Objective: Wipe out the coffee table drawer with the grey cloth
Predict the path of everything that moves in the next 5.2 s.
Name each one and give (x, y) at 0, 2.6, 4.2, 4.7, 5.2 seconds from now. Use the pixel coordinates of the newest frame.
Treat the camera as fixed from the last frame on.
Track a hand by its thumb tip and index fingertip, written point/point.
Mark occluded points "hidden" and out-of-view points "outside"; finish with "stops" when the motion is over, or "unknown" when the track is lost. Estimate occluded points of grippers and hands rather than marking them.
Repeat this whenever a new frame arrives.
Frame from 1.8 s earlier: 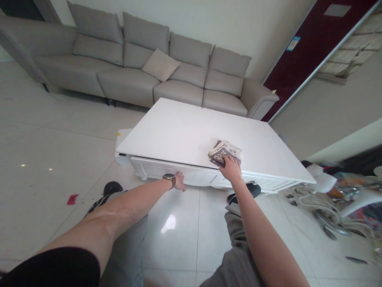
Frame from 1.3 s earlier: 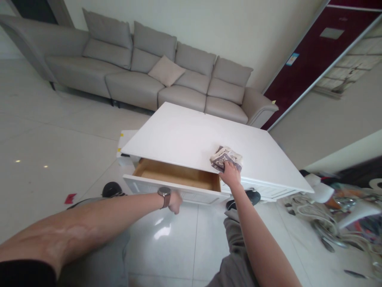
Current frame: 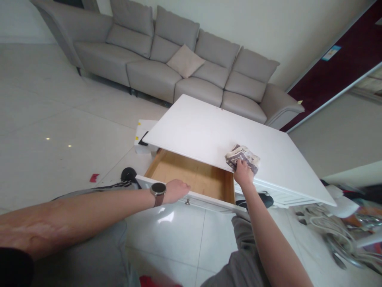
grey patterned cloth: (242, 159) (216, 183) (182, 162) (225, 176) (219, 181)
white-fronted wooden drawer: (191, 182) (184, 188) (191, 190) (188, 190) (187, 189)
left hand: (181, 190)/(185, 193) (180, 223)/(187, 218) (185, 224)/(194, 217) (184, 219)/(192, 213) unknown
right hand: (239, 170)/(237, 163) (212, 195)/(213, 180) (182, 167)/(177, 166) (225, 181)/(222, 181) (214, 183)/(217, 175)

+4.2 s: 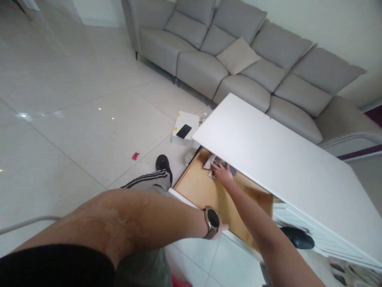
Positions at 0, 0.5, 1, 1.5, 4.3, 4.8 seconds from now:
grey patterned cloth: (217, 166) (260, 195) (250, 197) (249, 205) (187, 178) (208, 168)
right hand: (217, 172)/(210, 167) (260, 200)/(254, 198) (245, 197)/(248, 189) (246, 210)/(244, 199) (181, 191)/(179, 178) (201, 180)/(201, 170)

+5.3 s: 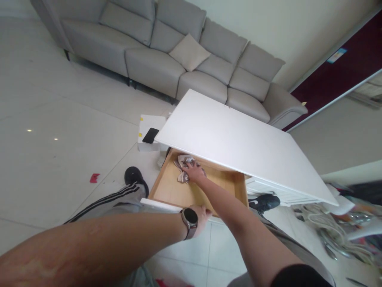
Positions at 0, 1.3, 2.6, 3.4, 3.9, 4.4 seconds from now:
grey patterned cloth: (189, 167) (229, 188) (201, 173) (220, 200) (181, 187) (180, 168)
right hand: (190, 179)/(182, 170) (237, 205)/(229, 196) (203, 186)/(200, 175) (223, 216)/(217, 201) (182, 204)/(178, 191) (177, 183)/(177, 169)

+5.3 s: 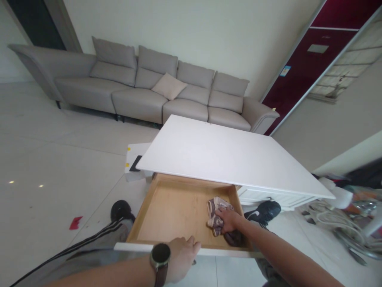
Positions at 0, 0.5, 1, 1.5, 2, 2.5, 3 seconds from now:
grey patterned cloth: (221, 218) (219, 218) (185, 211) (165, 209) (189, 204) (215, 222) (212, 235)
left hand: (186, 260)/(194, 253) (186, 253)/(195, 250) (192, 252)/(197, 247) (195, 251)/(199, 244) (180, 245)/(183, 235) unknown
right hand: (224, 236)/(215, 213) (222, 238)/(213, 217) (188, 232)/(181, 216) (164, 219)/(159, 211) (188, 213)/(181, 200) (223, 235)/(210, 223) (219, 243)/(210, 239)

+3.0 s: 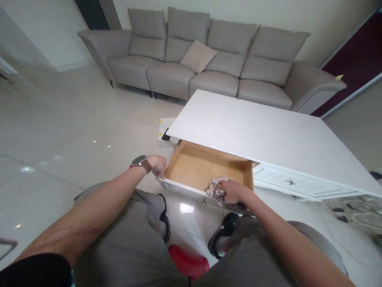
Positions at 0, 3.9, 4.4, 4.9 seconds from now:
grey patterned cloth: (220, 191) (224, 169) (236, 186) (235, 188)
right hand: (224, 197)/(218, 194) (219, 181)/(220, 166) (233, 198)/(231, 181) (239, 202)/(230, 186)

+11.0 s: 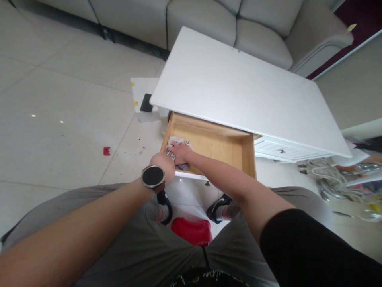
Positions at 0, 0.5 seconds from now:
grey patterned cloth: (178, 151) (179, 143)
right hand: (172, 166)/(168, 151) (174, 154)/(171, 136)

